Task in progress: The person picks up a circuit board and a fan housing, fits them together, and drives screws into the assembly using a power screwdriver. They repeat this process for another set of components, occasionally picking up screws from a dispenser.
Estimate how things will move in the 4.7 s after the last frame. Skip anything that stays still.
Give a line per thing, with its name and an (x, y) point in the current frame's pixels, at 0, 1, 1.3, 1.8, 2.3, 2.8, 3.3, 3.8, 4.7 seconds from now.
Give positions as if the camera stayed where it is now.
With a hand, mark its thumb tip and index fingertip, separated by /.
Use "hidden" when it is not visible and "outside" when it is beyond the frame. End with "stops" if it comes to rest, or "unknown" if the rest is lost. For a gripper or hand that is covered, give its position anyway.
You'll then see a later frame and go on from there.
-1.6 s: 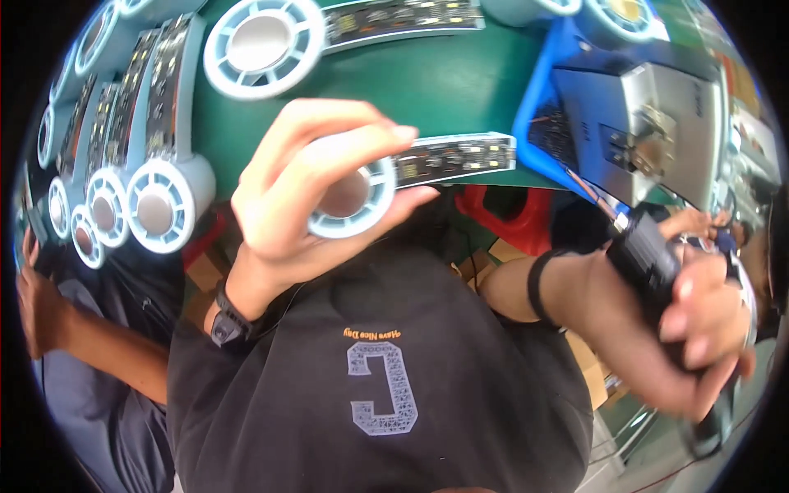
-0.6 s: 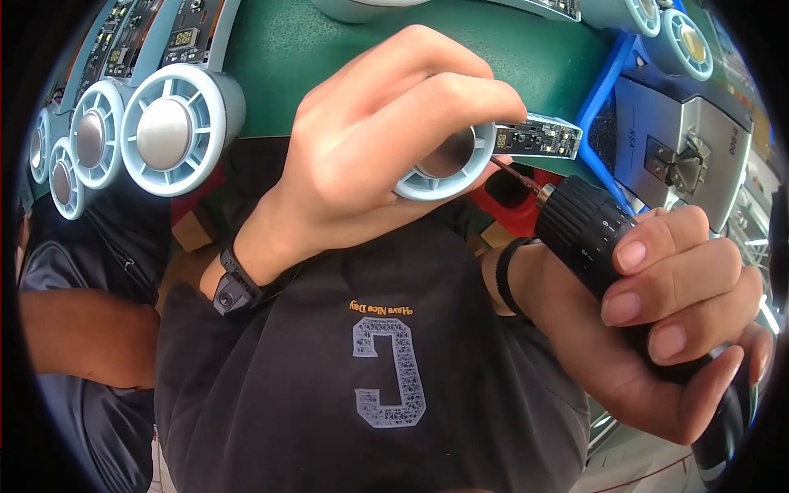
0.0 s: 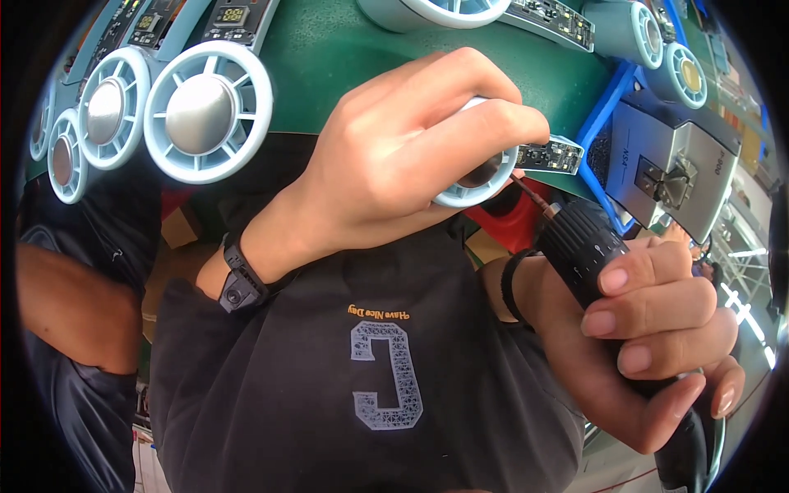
black electric screwdriver: (623, 314) (629, 311) (663, 355) (700, 316) (692, 318) (683, 354) (689, 299) (698, 271) (670, 225)
light blue handheld fan with circuit board: (512, 154) (509, 158) (537, 151) (626, 149) hidden hidden hidden hidden hidden
light blue handheld fan with circuit board: (496, 10) (496, 10) (496, 10) (534, 1) hidden hidden hidden hidden hidden
light blue handheld fan with circuit board: (676, 67) (676, 67) (676, 67) (676, 67) (676, 67) (676, 67) (682, 73) (689, 89) (731, 333)
left hand: (495, 158)/(532, 123) (493, 161)/(533, 128) (457, 124)/(507, 103) (487, 69)/(498, 27) unknown
right hand: (687, 426)/(730, 387) (693, 387)/(736, 371) (693, 382)/(738, 366) (742, 303)/(754, 288) (749, 311)/(730, 291) (726, 357)/(722, 328) (704, 333)/(744, 244) (698, 319)/(700, 182) (692, 266)/(692, 163)

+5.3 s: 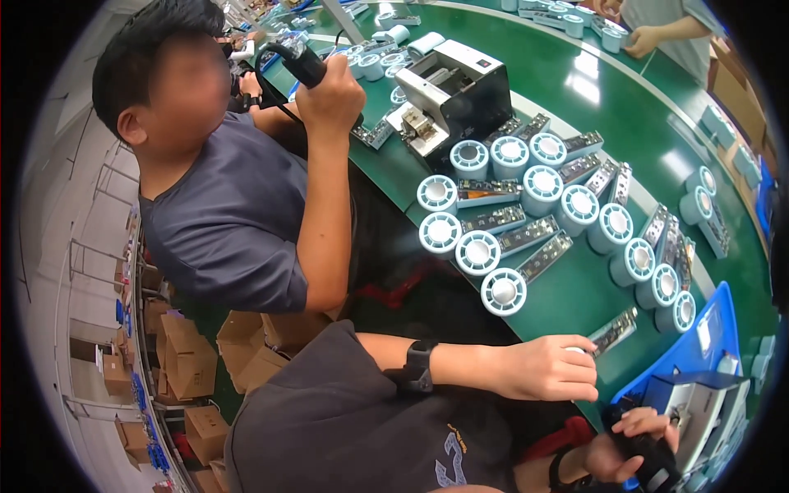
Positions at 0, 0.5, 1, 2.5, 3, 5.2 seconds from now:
black electric screwdriver: (641, 446) (636, 422) (644, 452) (648, 439) (636, 475) (655, 437)
light blue handheld fan with circuit board: (592, 348) (588, 351) (594, 358) stops
left hand: (561, 398)/(581, 394) (576, 383)/(597, 361) (574, 378)/(590, 358) (575, 369)/(594, 355) (569, 371)/(593, 365) (581, 370)/(596, 360)
right hand: (636, 471)/(673, 421) (659, 453)/(685, 421) (649, 462)/(687, 430) (661, 461)/(698, 413) outside/(689, 468) (663, 485)/(665, 434)

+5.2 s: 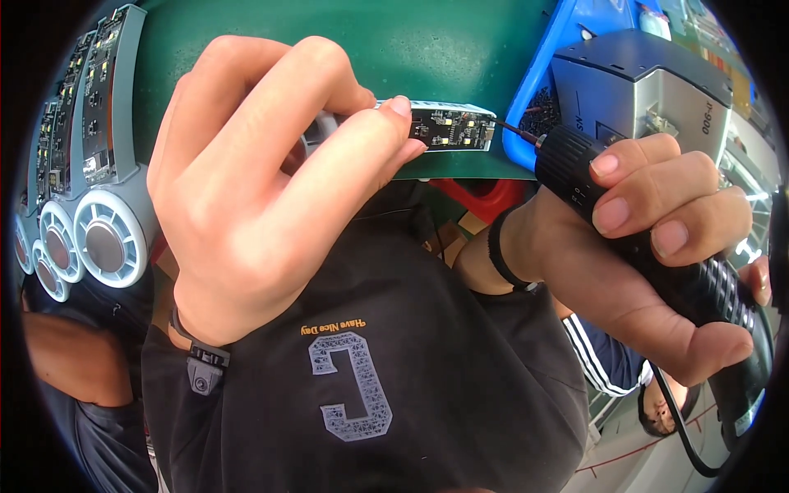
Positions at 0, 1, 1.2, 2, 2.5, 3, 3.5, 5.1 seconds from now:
black electric screwdriver: (660, 246) (661, 236) (661, 232) (719, 218) (702, 284) (683, 280) (647, 276) hidden
light blue handheld fan with circuit board: (376, 129) (386, 127) (385, 124) (353, 112) (364, 115) (375, 118) (383, 126) (379, 129)
left hand: (371, 137)/(377, 108) (381, 136)/(397, 105) (374, 133)/(389, 105) (338, 123)/(351, 94) unknown
right hand: (696, 410)/(687, 260) (701, 401)/(690, 269) (714, 368)/(685, 240) (752, 329)/(739, 243) (736, 371)/(750, 310) (731, 391)/(744, 305) (692, 427)/(736, 323) unknown

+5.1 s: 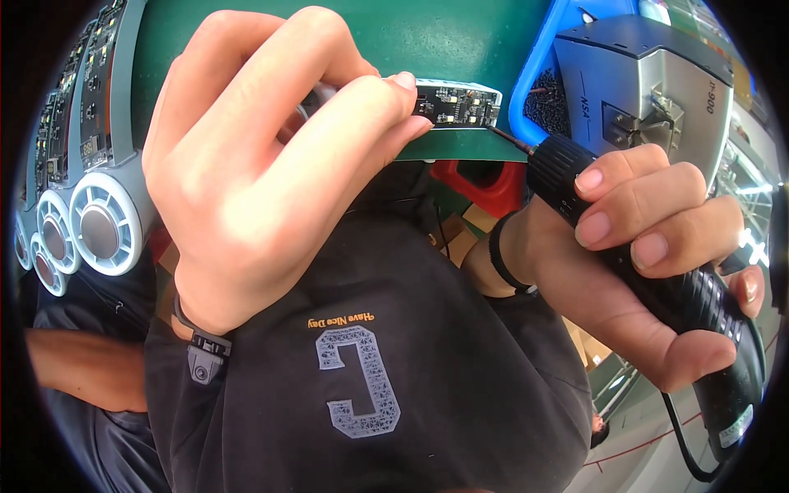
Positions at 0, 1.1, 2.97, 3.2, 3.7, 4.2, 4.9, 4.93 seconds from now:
black electric screwdriver: hidden (722, 212) (648, 240) (693, 304) (727, 214) (580, 346) (652, 398) (668, 417)
light blue handheld fan with circuit board: (376, 107) (472, 139) (327, 117) (413, 136) (420, 143) (321, 139) (331, 134) (343, 129)
left hand: (407, 112)/(427, 89) (365, 106)/(387, 47) (392, 116)/(384, 25) (374, 116)/(346, 39) (372, 112)/(336, 32) (398, 145)/(394, 46) (368, 140)/(362, 60) (370, 139)/(367, 62)

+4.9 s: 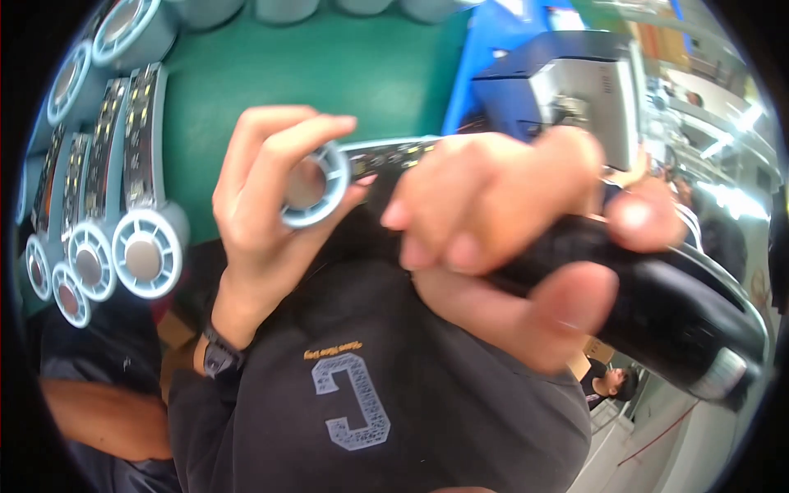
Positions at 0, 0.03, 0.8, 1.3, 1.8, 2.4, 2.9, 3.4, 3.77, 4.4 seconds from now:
black electric screwdriver: (567, 265) (582, 268) (624, 323) (589, 206) (549, 209) (542, 70) (533, 86) (541, 130) (589, 196) (562, 196)
light blue handheld fan with circuit board: (349, 169) (355, 166) (340, 110) (306, 83) stops
light blue handheld fan with circuit board: (432, 7) (432, 7) (432, 7) (432, 7) (532, 8) outside (340, 99) (290, 165) (356, 155) (364, 134)
left hand: (358, 183)/(353, 124) (360, 182)/(356, 125) (291, 111)/(326, 69) (460, 31)/outside (445, 22)/(492, 8) outside (315, 78)/(345, 46) (294, 158)/(299, 144) (334, 163)/(364, 142) (345, 155)/(370, 123)
right hand: (636, 356)/(693, 209) (603, 345)/(667, 218) (611, 288)/(676, 239) (573, 179)/(604, 139) (511, 169)/(557, 151) (501, 79)/(528, 86) (493, 95)/(532, 97) (496, 125)/(555, 104) (596, 179)/(595, 131) (617, 243)/(623, 156)

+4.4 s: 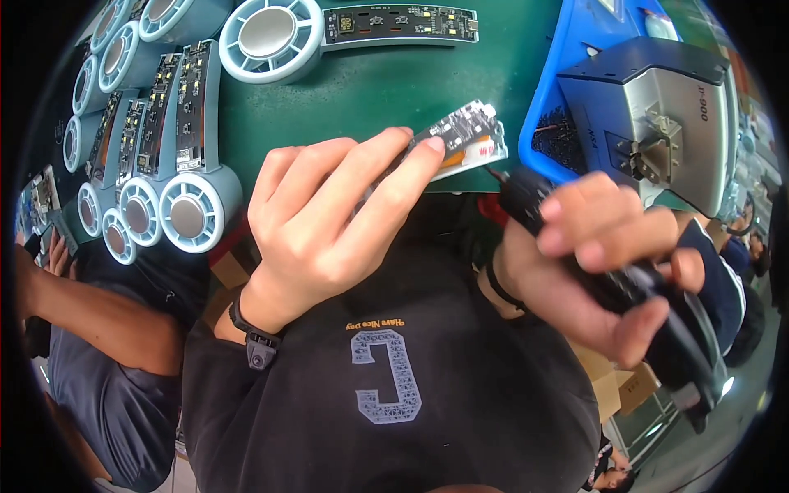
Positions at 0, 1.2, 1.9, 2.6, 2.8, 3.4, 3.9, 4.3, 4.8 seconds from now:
black electric screwdriver: (616, 277) (618, 279) (619, 273) (695, 298) (720, 279) (719, 197) (653, 218) (650, 213) (639, 188)
light blue handheld fan with circuit board: (413, 160) (405, 174) (411, 167) (411, 165) (414, 162) (428, 144) (408, 161) (407, 165) (403, 169)
left hand: (399, 172)/(425, 144) (406, 171)/(428, 145) (398, 164)/(422, 153) (397, 175)/(425, 155) (395, 176)/(419, 155) (407, 158)/(423, 144) (404, 172)/(421, 161) (407, 177)/(427, 158) (413, 181)/(430, 160)
right hand: (656, 345)/(696, 254) (670, 350)/(692, 274) (661, 339)/(683, 264) (719, 407)/(732, 345) (748, 372)/(746, 305) (767, 306)/(747, 240) (735, 312)/(694, 237) (738, 284)/(697, 228) (740, 261)/(691, 218)

